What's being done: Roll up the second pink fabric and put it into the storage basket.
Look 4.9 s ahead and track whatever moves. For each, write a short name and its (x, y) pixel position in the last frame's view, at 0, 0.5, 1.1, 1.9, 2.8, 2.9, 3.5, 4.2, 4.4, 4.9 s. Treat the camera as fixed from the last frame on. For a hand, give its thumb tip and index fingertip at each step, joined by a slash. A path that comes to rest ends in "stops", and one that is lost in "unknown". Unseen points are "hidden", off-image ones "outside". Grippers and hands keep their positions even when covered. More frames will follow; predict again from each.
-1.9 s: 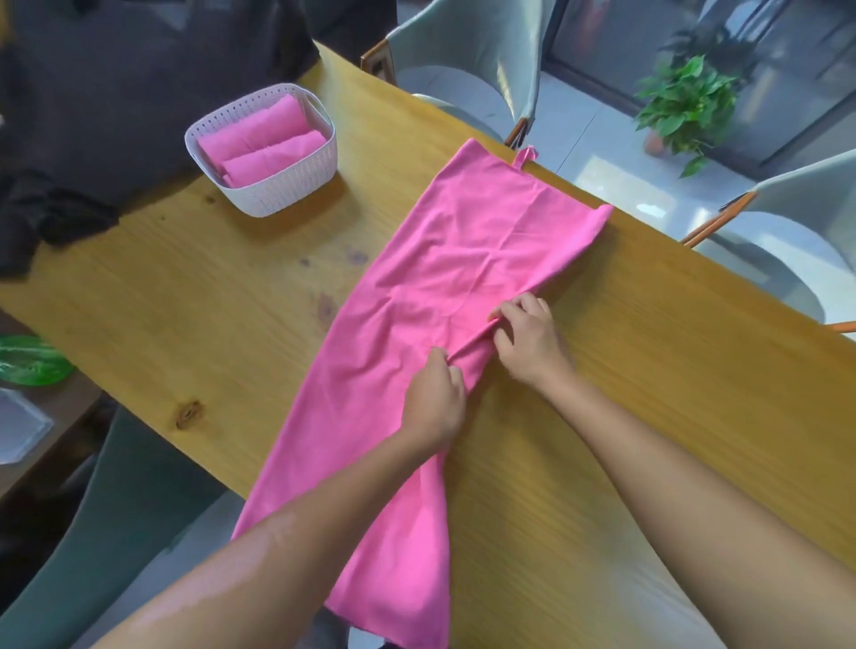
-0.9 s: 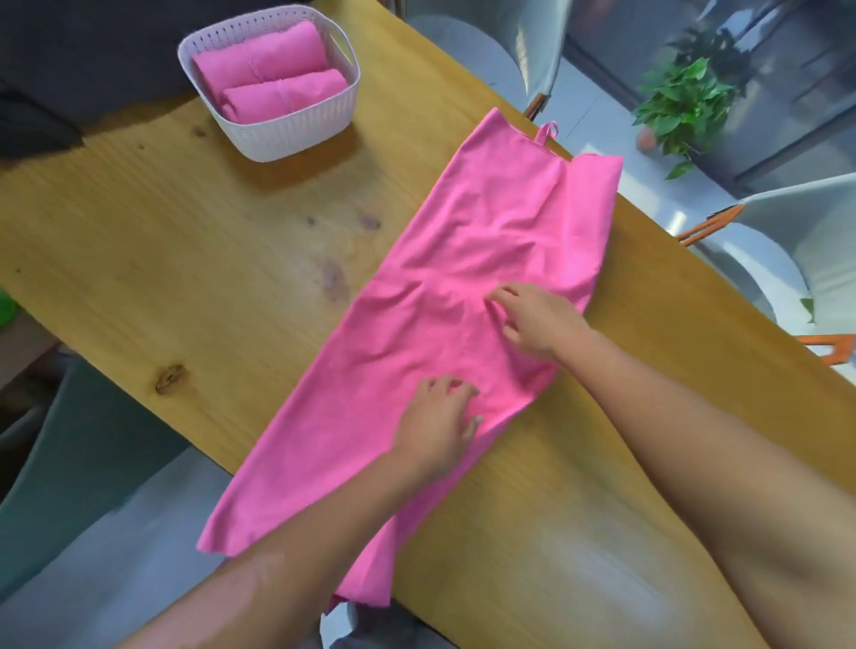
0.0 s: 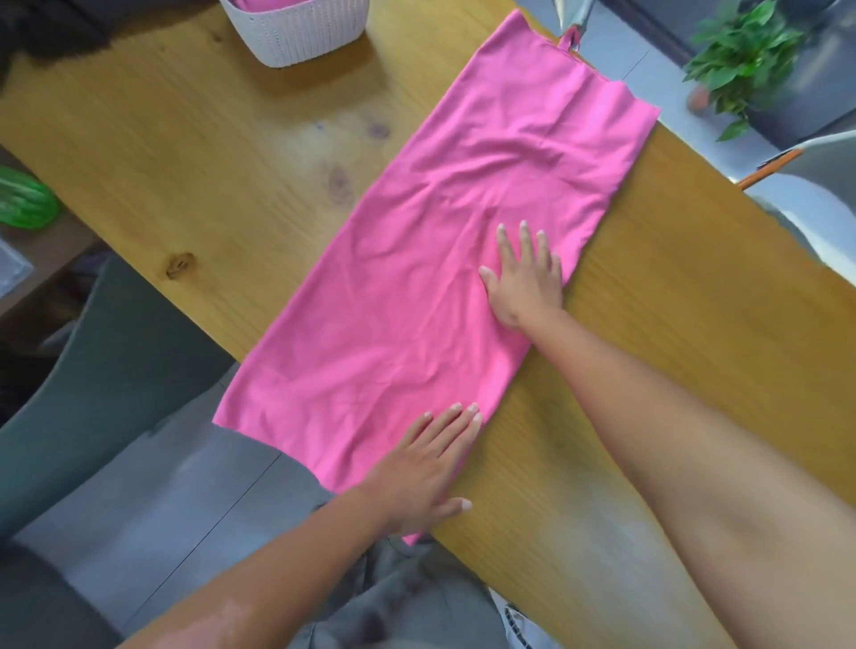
pink fabric with loop strap: (441, 261) (434, 292) (439, 290) (432, 264) (386, 213) (382, 207) (371, 261) (372, 244) (384, 224) (383, 215)
left hand: (476, 498)/(479, 414) (382, 540)/(397, 474) (422, 519)/(397, 446) (337, 457)/(357, 458) (234, 421)/(259, 425) (227, 416)/(253, 425) (174, 403)/(205, 403) (285, 324)/(281, 311) (322, 275)/(312, 258) (310, 250)/(288, 250)
right hand: (485, 263)/(506, 224) (469, 406)/(513, 398) (458, 404)/(461, 399) (464, 345)/(457, 331) (358, 273)/(368, 261) (345, 266)/(354, 255) (288, 250)/(305, 240) (339, 216)/(353, 200) (401, 189)/(407, 177) (435, 124)/(440, 126)

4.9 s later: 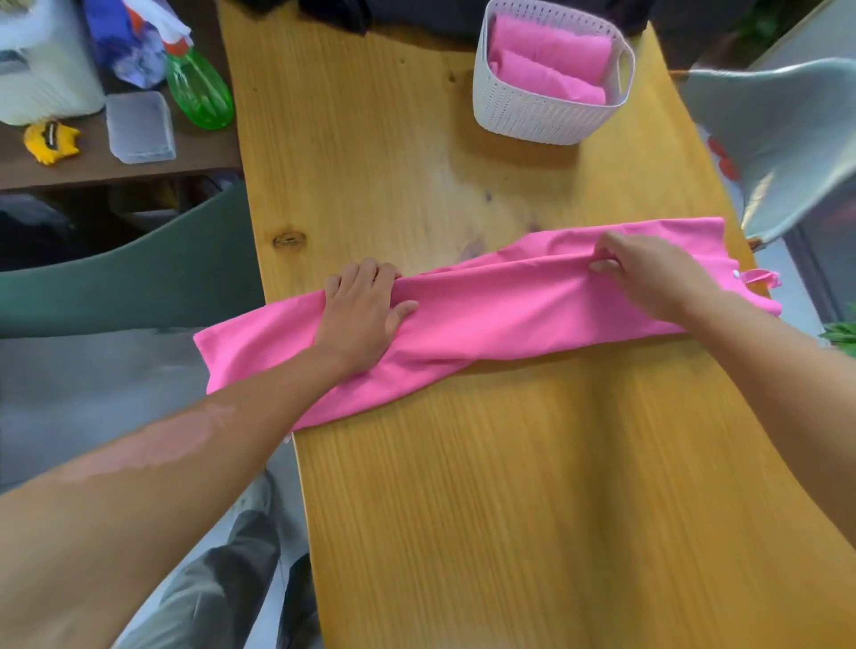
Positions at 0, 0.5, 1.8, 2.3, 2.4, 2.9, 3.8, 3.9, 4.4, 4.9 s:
pink fabric with loop strap: (495, 310) (458, 267) (499, 299) (504, 309) (493, 313) (532, 329) (527, 274) (524, 275) (485, 266) (477, 263)
left hand: (409, 300)/(389, 285) (376, 245)/(360, 229) (539, 242)/(548, 220) (553, 281)/(569, 246) (554, 284)/(573, 248) (597, 299)/(620, 259) (405, 292)/(439, 253) (376, 290)/(407, 251) (272, 275)/(286, 242) (272, 284)/(273, 260)
right hand: (596, 263)/(599, 267) (547, 221)/(571, 226) (731, 249)/(770, 257) (705, 273)/(728, 283) (729, 281)/(765, 285) (689, 263)/(738, 266) (499, 287)/(554, 298) (445, 297)/(503, 310) (281, 326)/(338, 336) (239, 389)/(238, 378)

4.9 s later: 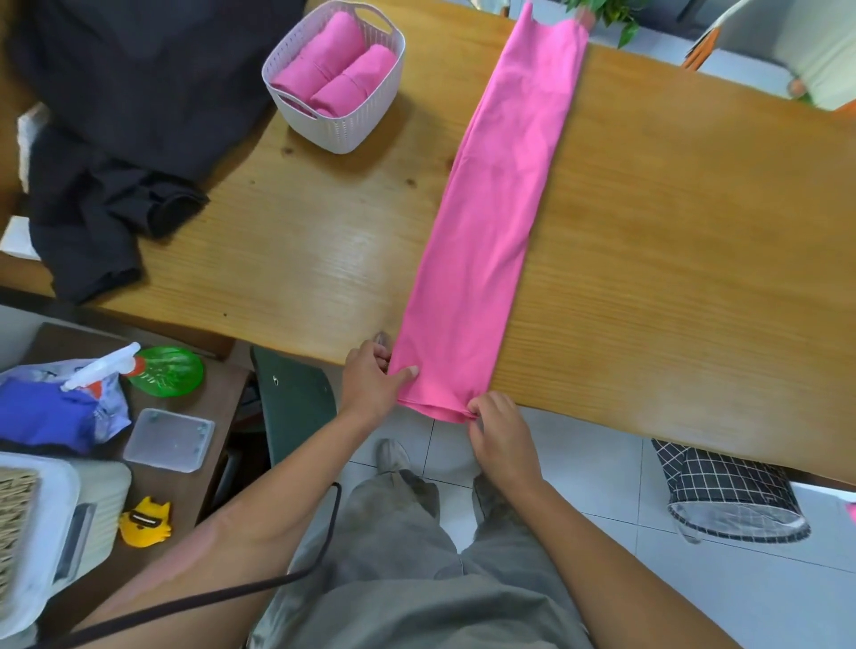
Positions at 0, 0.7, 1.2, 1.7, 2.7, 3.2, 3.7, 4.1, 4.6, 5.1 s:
pink fabric with loop strap: (487, 214) (501, 214) (499, 222) (502, 227) (505, 232) (506, 217) (507, 212) (506, 209) (509, 197) (513, 194)
left hand: (415, 369)/(393, 362) (428, 379)/(428, 382) (425, 389)/(424, 384) (429, 396)/(429, 392) (423, 422)/(440, 407) (432, 367)/(423, 383) (419, 382)/(439, 380) (419, 388)/(441, 373) (449, 346)/(445, 331) (439, 351)/(449, 347)
right hand: (481, 426)/(475, 422) (501, 425)/(505, 420) (482, 430)/(496, 439) (486, 427)/(501, 430) (494, 444)/(496, 431) (509, 396)/(505, 404) (503, 379)/(511, 383) (489, 408)/(491, 394) (499, 361)/(500, 355) (493, 370)/(494, 353)

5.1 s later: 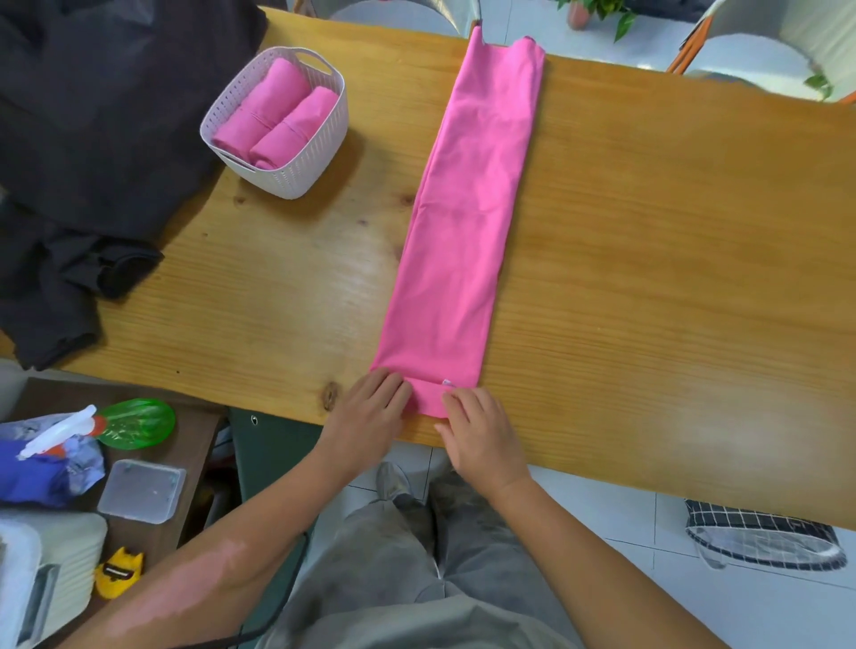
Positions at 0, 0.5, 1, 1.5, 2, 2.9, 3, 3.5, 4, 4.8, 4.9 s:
pink fabric with loop strap: (459, 234) (463, 218) (460, 207) (462, 194) (466, 181) (472, 145) (472, 145) (478, 129) (482, 119) (488, 97) (489, 96)
left hand: (388, 403)/(400, 397) (395, 378)/(405, 360) (398, 380)/(415, 362) (395, 336)/(423, 320) (422, 320)/(427, 303) (427, 246)/(440, 231) (427, 245)/(440, 229) (434, 209)/(449, 204) (438, 195)/(451, 184) (454, 162)/(468, 136) (456, 156)/(468, 133)
right hand: (446, 420)/(447, 401) (457, 383)/(457, 367) (464, 368)/(460, 362) (458, 340)/(468, 324) (472, 299)/(475, 300) (468, 251)/(487, 242) (463, 268)/(483, 248) (480, 219)/(491, 212) (477, 223)/(489, 195) (494, 152)/(505, 137) (495, 169)/(501, 142)

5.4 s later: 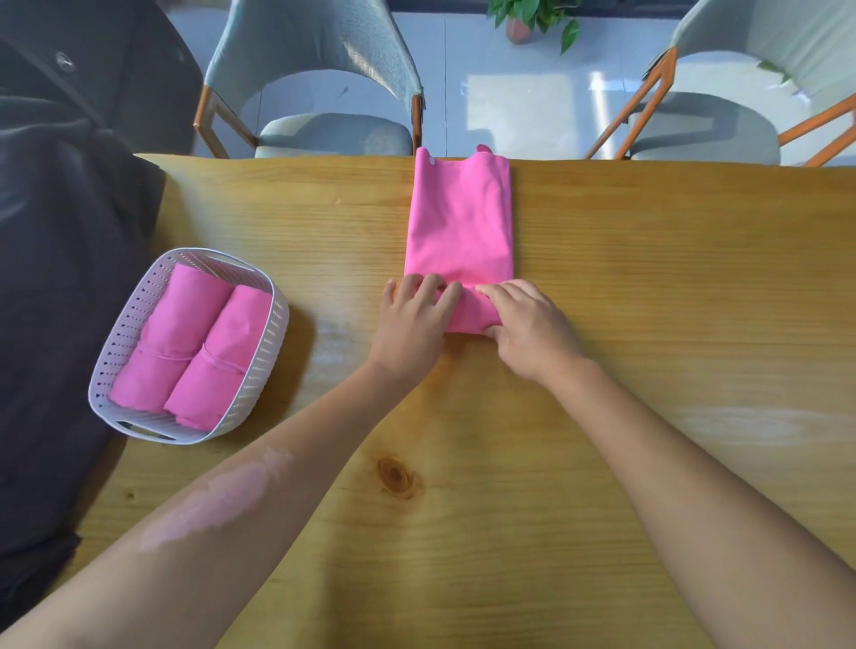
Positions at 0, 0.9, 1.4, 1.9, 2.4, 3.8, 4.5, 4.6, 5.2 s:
pink fabric with loop strap: (459, 252) (443, 425) (442, 407) (442, 386) (450, 356) (462, 316) (445, 506) (462, 572) hidden
left hand: (424, 324)/(444, 289) (442, 489)/(417, 446) (429, 494)/(414, 433) (429, 430)/(419, 382) (430, 411)/(432, 342) (451, 336)/(476, 282) (484, 551)/(426, 425) (505, 602)/(431, 453) unknown
right hand: (490, 326)/(482, 283) (481, 466)/(502, 441) (467, 434)/(491, 414) (457, 431)/(477, 376) (455, 356)/(476, 338) (497, 281)/(493, 286) (582, 436)/(508, 427) (679, 546)/(542, 462) unknown

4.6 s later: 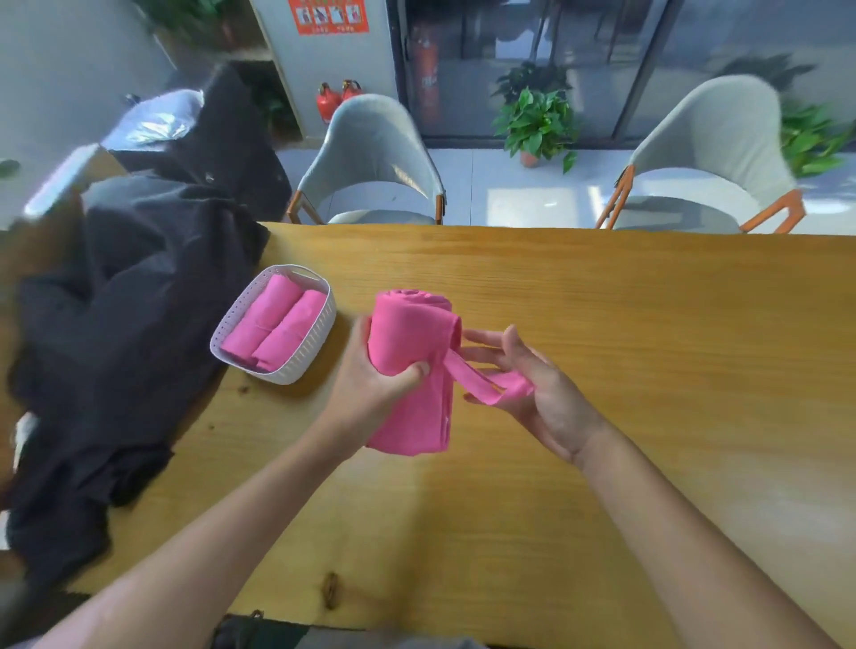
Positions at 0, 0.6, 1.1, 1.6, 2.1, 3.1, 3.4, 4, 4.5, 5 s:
pink fabric with loop strap: (412, 369) (498, 391) (347, 478) (295, 510) (337, 584) (407, 560) (360, 546) (271, 450) (359, 406) (466, 389)
left hand: (428, 369)/(403, 321) (558, 334)/(446, 270) (388, 414)/(295, 373) (320, 430)/(225, 390) (375, 482)/(284, 416) (489, 537)/(361, 399) (426, 502)/(305, 401) (226, 362)/(193, 347) (315, 327)/(390, 330) (418, 357)/(241, 294)
right hand: (500, 326)/(464, 336) (586, 396)/(612, 335) (444, 402)/(435, 396) (345, 475)/(379, 438) (453, 604)/(455, 581) (592, 517)/(578, 529) outside/(477, 472) outside/(381, 460) (325, 590)/(382, 428) (505, 442)/(513, 357)

